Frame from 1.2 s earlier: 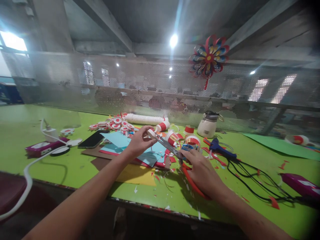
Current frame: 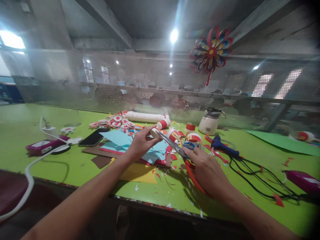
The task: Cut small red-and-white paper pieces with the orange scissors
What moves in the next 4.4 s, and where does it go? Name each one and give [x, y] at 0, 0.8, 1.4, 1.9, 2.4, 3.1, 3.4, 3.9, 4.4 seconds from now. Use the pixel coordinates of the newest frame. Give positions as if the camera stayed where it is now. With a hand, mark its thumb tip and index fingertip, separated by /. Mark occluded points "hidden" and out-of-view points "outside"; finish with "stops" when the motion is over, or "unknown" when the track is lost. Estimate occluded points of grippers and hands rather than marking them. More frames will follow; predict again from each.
small white paper cup base: [155, 133] [155, 133] [155, 133] [154, 132] [154, 133] [154, 132] [154, 132] [151, 128] [153, 129]
left hand: [160, 140]/[158, 127] [160, 140]/[158, 125] [160, 140]/[157, 125] [160, 139]/[157, 124] [160, 139]/[157, 124] [159, 139]/[157, 122] [159, 139]/[157, 122] [156, 136]/[152, 123] [154, 133]/[156, 120]
right hand: [190, 161]/[183, 149] [190, 162]/[182, 149] [190, 163]/[182, 149] [191, 161]/[182, 148] [191, 162]/[182, 149] [190, 163]/[181, 150] [189, 163]/[180, 154] [184, 163]/[177, 156] [185, 162]/[177, 152]

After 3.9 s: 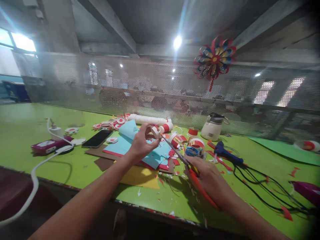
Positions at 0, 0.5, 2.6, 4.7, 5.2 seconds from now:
large scissors with orange and yellow handles: [189, 168] [192, 165] [197, 176] hidden hidden
small white paper cup base: [155, 132] [158, 133] [151, 143] stops
left hand: [161, 140]/[157, 127] [159, 138]/[161, 125] [150, 131]/[158, 140] [152, 135]/[160, 144] [152, 134]/[158, 141]
right hand: [188, 169]/[181, 161] [190, 168]/[181, 157] [191, 184]/[185, 180] unknown

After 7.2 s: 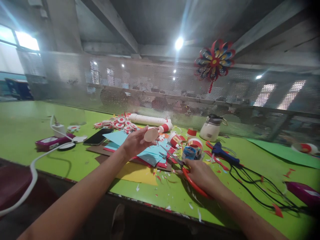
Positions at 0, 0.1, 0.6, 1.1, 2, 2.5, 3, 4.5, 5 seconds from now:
large scissors with orange and yellow handles: [183, 169] [183, 169] [182, 168] [191, 156] [189, 163] [212, 155] [215, 168] [192, 175] [192, 175]
small white paper cup base: [151, 135] [152, 135] [151, 137] [153, 138] [149, 138] [147, 137] [151, 146] [154, 145] [153, 145]
left hand: [148, 127]/[157, 130] [149, 127]/[156, 131] [149, 127]/[155, 133] [151, 129]/[160, 133] [151, 130]/[156, 136] [149, 129]/[153, 134] [154, 136]/[159, 142] [155, 137]/[160, 139] [155, 137]/[161, 138]
right hand: [178, 168]/[183, 168] [177, 169]/[184, 169] [179, 167]/[181, 164] [188, 160]/[185, 149] [194, 165]/[191, 160] [218, 152]/[220, 156] [225, 171]/[219, 170] unknown

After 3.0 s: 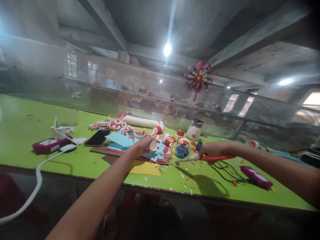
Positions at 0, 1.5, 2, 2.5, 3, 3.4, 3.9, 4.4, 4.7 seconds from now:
large scissors with orange and yellow handles: [201, 159] [187, 165] [187, 165] [187, 165] [187, 165] [187, 165] [187, 165] [183, 165] [184, 164]
small white paper cup base: [153, 145] [155, 144] [155, 144] [156, 146] [156, 147] [165, 139] [161, 139] [158, 138] [156, 137]

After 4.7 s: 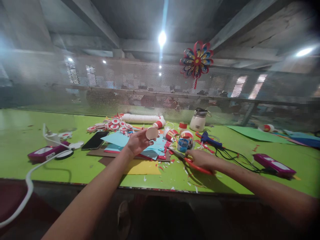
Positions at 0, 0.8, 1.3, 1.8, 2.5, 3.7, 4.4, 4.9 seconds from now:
large scissors with orange and yellow handles: [186, 159] [182, 163] [178, 164] [176, 162] [175, 161] [185, 167] [188, 164] [188, 164]
small white paper cup base: [152, 133] [154, 134] [155, 134] [155, 134] [155, 135] [158, 138] stops
left hand: [147, 130]/[155, 130] [150, 130]/[158, 131] [151, 129]/[157, 130] [152, 130]/[158, 130] [151, 131]/[159, 130] [155, 136]/[161, 131] [155, 137]/[162, 133] [155, 137]/[162, 134]
right hand: [193, 165]/[185, 158] [177, 168]/[172, 160] [173, 168]/[169, 157] [173, 166]/[168, 159] [173, 167]/[167, 157] [183, 172]/[179, 173] [183, 172]/[184, 176] [184, 172]/[177, 167]

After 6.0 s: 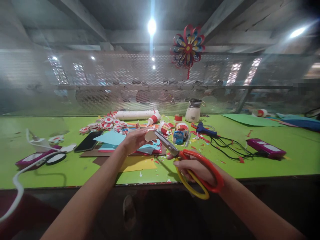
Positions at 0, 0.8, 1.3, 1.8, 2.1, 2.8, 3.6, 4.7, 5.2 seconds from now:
large scissors with orange and yellow handles: [180, 155] [178, 154] [177, 154] [177, 154] [178, 155] [186, 163] [182, 169] [180, 168] [184, 170]
small white paper cup base: [150, 135] [149, 136] [149, 136] [149, 135] [150, 135] [152, 135] [153, 130] stops
left hand: [147, 131]/[155, 130] [147, 130]/[155, 131] [147, 129]/[154, 132] [147, 130]/[153, 131] [146, 130]/[153, 130] [149, 134]/[155, 127] [154, 137]/[157, 124] stops
right hand: [176, 163]/[187, 175] [175, 163]/[186, 175] [174, 162]/[184, 174] [175, 163]/[183, 174] [175, 162]/[174, 168] [182, 171]/[175, 165] [185, 174]/[173, 157] [183, 173]/[174, 157] [186, 177]/[175, 162]

